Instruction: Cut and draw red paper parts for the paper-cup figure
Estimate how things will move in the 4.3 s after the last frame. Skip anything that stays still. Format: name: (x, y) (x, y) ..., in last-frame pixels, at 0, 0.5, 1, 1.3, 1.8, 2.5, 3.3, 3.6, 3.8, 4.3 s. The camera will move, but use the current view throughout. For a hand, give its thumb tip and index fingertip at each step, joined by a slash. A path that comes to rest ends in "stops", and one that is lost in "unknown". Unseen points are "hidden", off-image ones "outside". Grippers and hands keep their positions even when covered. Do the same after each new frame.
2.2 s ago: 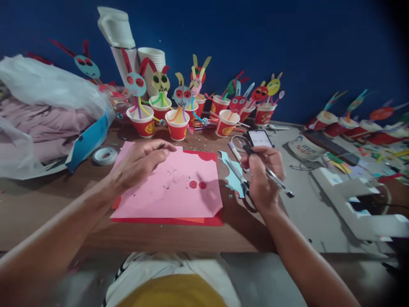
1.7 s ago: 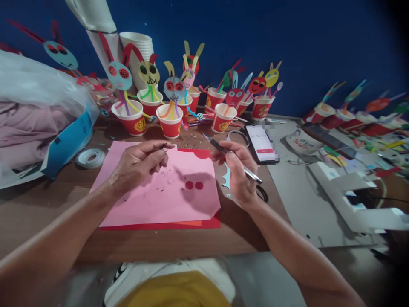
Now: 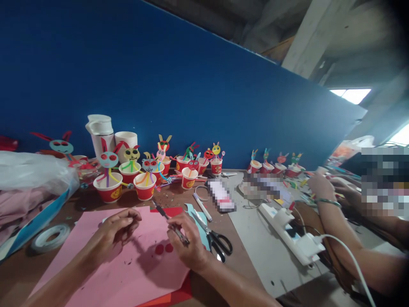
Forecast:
black gel pen: (171, 223) (164, 218) (166, 224) (168, 224) (165, 222) (156, 229) (103, 238) (96, 245) (97, 240) (97, 239)
left hand: (135, 221)/(136, 220) (139, 219)/(141, 215) (133, 219)/(138, 218) (135, 220)/(140, 220) (134, 219)/(138, 219) (141, 225)/(142, 229) (81, 250)/(89, 242) (68, 268)/(77, 259) (68, 261)/(78, 255) (79, 252)/(78, 248)
right hand: (169, 234)/(164, 227) (168, 225)/(166, 219) (177, 222)/(174, 224) (178, 221)/(176, 223) (176, 221)/(174, 224) (169, 226)/(169, 228) (192, 213)/(194, 213) (185, 218)/(187, 217) (186, 218)/(187, 218) (195, 210)/(193, 211)

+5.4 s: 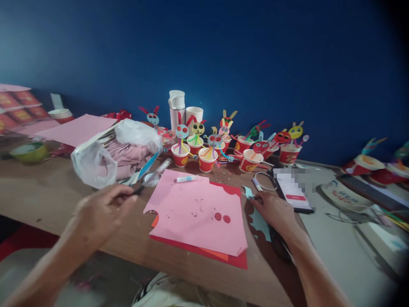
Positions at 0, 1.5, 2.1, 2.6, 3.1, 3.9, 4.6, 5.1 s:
black gel pen: (146, 182) (203, 183) stops
white marker with lavender end: (257, 184) (260, 181) (245, 190) (246, 192) (255, 186) (238, 193) (232, 194) (231, 195)
lavender marker cap: hidden hidden (216, 196) (222, 212) (225, 224) (229, 242) hidden hidden
left hand: (137, 196)/(136, 194) (215, 202)/(218, 203) (217, 200)/(215, 207) (228, 214)/(221, 226) unknown
right hand: (254, 200)/(257, 200) (268, 194)/(268, 195) (245, 204)/(241, 199) (231, 210)/(226, 209) (249, 192)/(247, 192) (235, 214)/(239, 217) (233, 215)/(236, 218) (233, 215)/(235, 217)

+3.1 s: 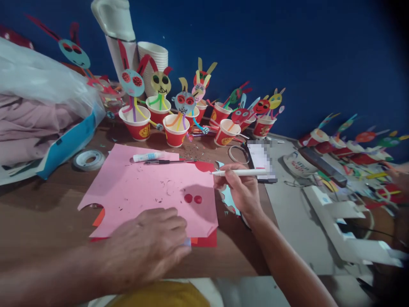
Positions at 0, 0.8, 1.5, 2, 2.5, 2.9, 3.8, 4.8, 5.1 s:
white marker with lavender end: (240, 172) (226, 190) (223, 192) (223, 193) (222, 193) (223, 193) (223, 196) (225, 192) (225, 193)
lavender marker cap: (194, 214) (199, 228) hidden hidden (201, 229) (198, 223) (200, 226) hidden hidden
right hand: (225, 172)/(222, 172) (207, 195)/(211, 198) (205, 196)/(209, 199) (204, 197)/(207, 199) (202, 197)/(206, 200) (203, 197)/(207, 200) (204, 199)/(207, 202) stops

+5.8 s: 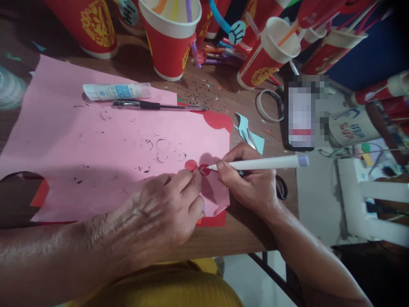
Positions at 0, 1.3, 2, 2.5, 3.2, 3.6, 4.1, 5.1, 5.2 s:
white marker with lavender end: (259, 164) (259, 165) (258, 166) (257, 164) (284, 153) (350, 153) (307, 183) (258, 192) (258, 194)
left hand: (195, 206)/(191, 202) (192, 204)/(190, 201) (191, 204)/(189, 202) (195, 205)/(189, 204) (195, 210)/(188, 204) (189, 217)/(182, 212) (192, 221)/(186, 212) (193, 211)/(189, 207) (194, 210)/(191, 206)
right hand: (219, 164)/(225, 172) (219, 167)/(225, 175) (217, 168)/(224, 176) (218, 165)/(222, 171) (240, 148)/(244, 154) (325, 137)/(313, 125) (257, 176)/(263, 174) (224, 180)/(229, 181) (223, 181)/(229, 182)

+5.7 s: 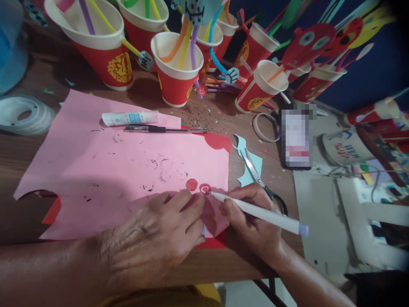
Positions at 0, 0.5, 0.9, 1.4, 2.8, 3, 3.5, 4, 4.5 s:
white marker with lavender end: (259, 213) (256, 212) (264, 204) (292, 196) (236, 192) stops
lavender marker cap: (204, 230) (204, 230) (203, 231) (195, 239) (187, 224) stops
left hand: (197, 231)/(191, 225) (194, 228)/(192, 226) (191, 232)/(191, 228) (188, 240)/(185, 232) (174, 228)/(178, 225) (173, 228)/(178, 225) (175, 230)/(176, 226) (180, 223)/(179, 220) (177, 227)/(175, 227)
right hand: (225, 201)/(230, 202) (224, 200)/(229, 203) (230, 197)/(234, 196) (249, 185)/(255, 182) (203, 189)/(208, 188) (202, 189)/(207, 188) (199, 191)/(204, 188) (200, 192)/(207, 189) (202, 194)/(208, 193)

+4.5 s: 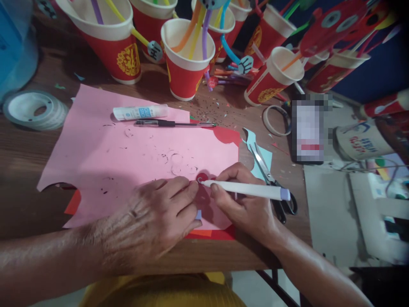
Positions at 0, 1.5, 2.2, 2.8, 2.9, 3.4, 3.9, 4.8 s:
white marker with lavender end: (247, 188) (251, 185) (252, 184) (254, 189) (254, 189) (253, 184) (251, 187) (308, 162)
lavender marker cap: (198, 215) (200, 215) (199, 215) (200, 216) (200, 216) (200, 215) (200, 215) (192, 208)
left hand: (190, 219)/(187, 219) (191, 217)/(187, 219) (192, 218)/(186, 220) (189, 217)/(186, 220) (189, 217)/(187, 219) (188, 219)/(186, 221) (186, 219)/(186, 221) (191, 213)/(196, 206)
right hand: (213, 188)/(220, 187) (215, 183)/(222, 181) (216, 182)/(223, 182) (217, 186)/(224, 187) (216, 187)/(223, 188) (216, 182)/(223, 182) (214, 184)/(220, 183) (296, 148)/(288, 147)

